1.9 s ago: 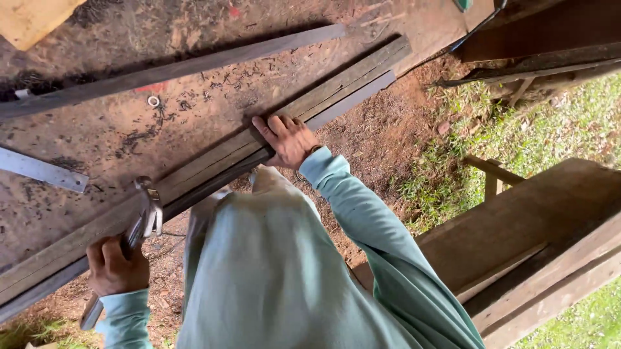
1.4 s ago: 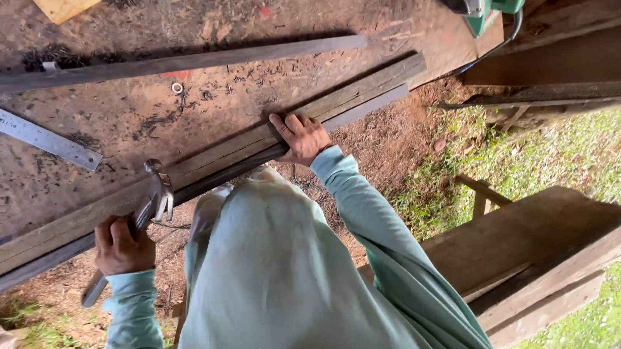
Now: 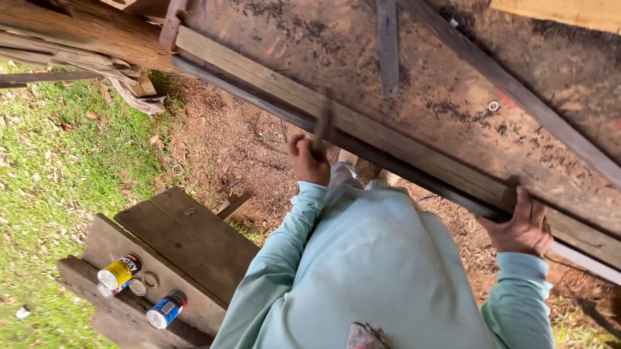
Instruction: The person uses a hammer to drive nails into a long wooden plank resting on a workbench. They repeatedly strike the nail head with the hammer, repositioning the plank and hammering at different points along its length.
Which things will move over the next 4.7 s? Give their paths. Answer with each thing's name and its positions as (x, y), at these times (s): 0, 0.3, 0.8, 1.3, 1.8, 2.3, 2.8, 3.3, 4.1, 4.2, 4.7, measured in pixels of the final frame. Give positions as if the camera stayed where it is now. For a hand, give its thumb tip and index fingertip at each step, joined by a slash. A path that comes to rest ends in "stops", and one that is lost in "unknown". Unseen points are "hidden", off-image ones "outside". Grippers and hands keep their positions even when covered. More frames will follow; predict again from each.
claw hammer: (320, 134) (279, 124) (276, 117) (274, 115) (275, 119) (393, 125) (495, 168) (502, 178) (590, 208) (591, 208) (605, 207)
long dark wooden strip: (388, 163) (350, 151) (352, 142) (347, 135) (351, 131) (482, 174) outside outside outside stops
left hand: (323, 145)/(316, 140) (299, 112)/(283, 111) (300, 109)/(287, 110) (294, 106)/(282, 111) (299, 117)/(289, 121) (390, 148)/(372, 140) (483, 185)/(473, 161) (491, 193)/(484, 170) (567, 215)/(571, 199) (565, 213)/(568, 199) (575, 212)/(578, 204)
right hand: (476, 215)/(521, 189) (476, 213)/(519, 185) (477, 216)/(522, 184) (472, 214)/(520, 182) (474, 212)/(519, 182) (479, 211)/(531, 184) (501, 219)/(545, 194) (520, 220)/(543, 195) (581, 226)/(587, 210) (577, 223)/(583, 207) (571, 225)/(576, 209)

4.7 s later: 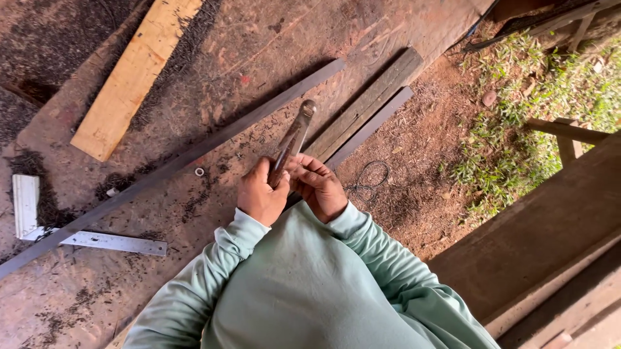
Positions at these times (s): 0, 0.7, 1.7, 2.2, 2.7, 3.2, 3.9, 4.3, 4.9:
claw hammer: (289, 147) (305, 164) (296, 167) (293, 160) (293, 165) (297, 170) (300, 158) (295, 152) (299, 153)
long dark wooden strip: (342, 155) (342, 155) (342, 155) (342, 155) (331, 159) (313, 167) (316, 161) (313, 154) (306, 154)
left hand: (286, 174)/(279, 169) (296, 188)/(291, 170) (280, 196)/(287, 165) (279, 193)/(282, 160) (276, 198)/(283, 168) (277, 204)/(284, 175) (283, 191)/(291, 161) (280, 184)/(285, 157) (279, 185)/(289, 165)
right hand: (303, 171)/(293, 158) (367, 104)/(371, 99) (338, 136)/(340, 135) (335, 155)/(346, 115) (357, 143)/(346, 103) stops

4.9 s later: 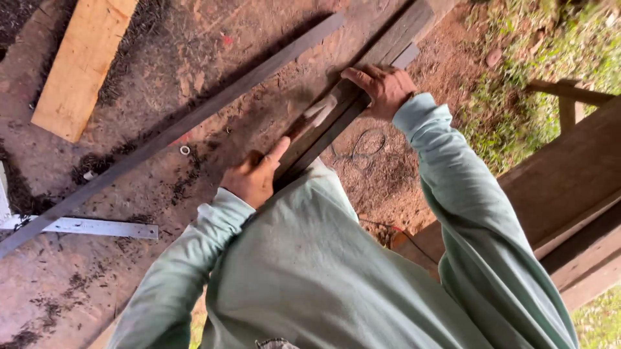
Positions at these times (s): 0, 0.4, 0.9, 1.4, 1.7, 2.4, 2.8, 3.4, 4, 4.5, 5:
claw hammer: (294, 133) (299, 131) (302, 156) (293, 140) (295, 155) (198, 77) (198, 70) stops
long dark wooden strip: (309, 157) (309, 162) (303, 169) (305, 161) (302, 164) (276, 188) (281, 186) (251, 214) (287, 175) (318, 133) (318, 133)
left hand: (273, 169)/(283, 148) (275, 169)/(288, 145) (277, 176)/(279, 157) (273, 174)/(285, 154) (276, 175)/(288, 154) (202, 97)/(184, 75) (272, 131)/(256, 111) (284, 198)/(278, 183) (290, 185)/(286, 174) unknown
right hand: (352, 116)/(344, 71) (353, 117)/(344, 71) (353, 117)/(343, 71) (356, 116)/(344, 72) (353, 112)/(343, 68) (355, 119)/(340, 70) (355, 116)/(338, 71) (389, 123)/(399, 122) (411, 113)/(412, 109) (430, 64)/(430, 60) (422, 51)/(421, 51)

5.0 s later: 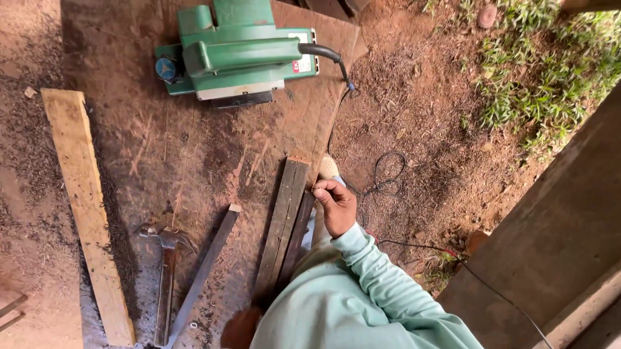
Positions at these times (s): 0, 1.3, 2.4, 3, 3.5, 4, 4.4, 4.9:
claw hammer: (167, 276) (262, 222) (265, 219) (276, 231) (269, 228) (267, 232) (271, 230) (263, 231)
long dark wooden strip: (294, 247) (294, 247) (294, 247) (294, 247) (294, 247) (288, 259) stops
right hand: (316, 191)/(316, 189) (317, 194)/(318, 193) (312, 200)/(314, 200) (315, 200)/(314, 198) (310, 214)/(314, 205) (299, 220)/(313, 216) stops

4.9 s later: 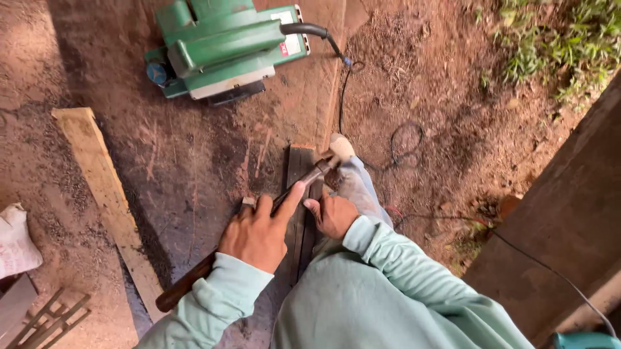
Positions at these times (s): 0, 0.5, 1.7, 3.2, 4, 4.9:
claw hammer: (267, 215) (262, 220) (270, 211) (278, 213) (278, 221) (241, 201)
left hand: (271, 234)/(299, 181) (266, 237)/(294, 184) (268, 233)/(291, 191) (273, 236)/(300, 204) (271, 239)/(297, 210) (249, 223)/(233, 207)
right hand: (309, 202)/(322, 197) (309, 203)/(320, 195) (306, 202)/(314, 195) (311, 202)/(324, 202) (307, 204)/(319, 201) (304, 220)/(315, 211)

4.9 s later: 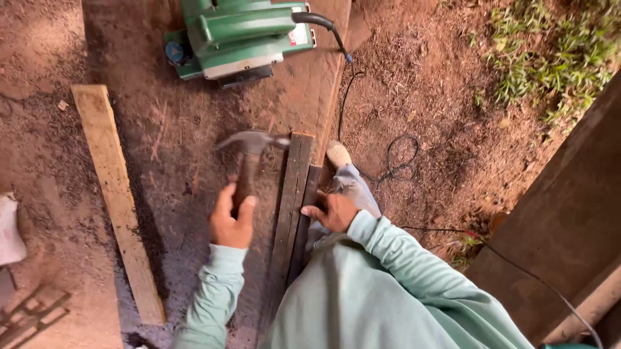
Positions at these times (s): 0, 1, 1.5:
claw hammer: (244, 184) (217, 182) (217, 182)
long dark wooden strip: (300, 242) (276, 340) (276, 340)
left hand: (252, 199)/(238, 184) (285, 329)/(271, 332) (284, 323)/(292, 322)
right hand: (304, 203)/(315, 199) (277, 219)/(266, 216) (264, 187)/(257, 182)

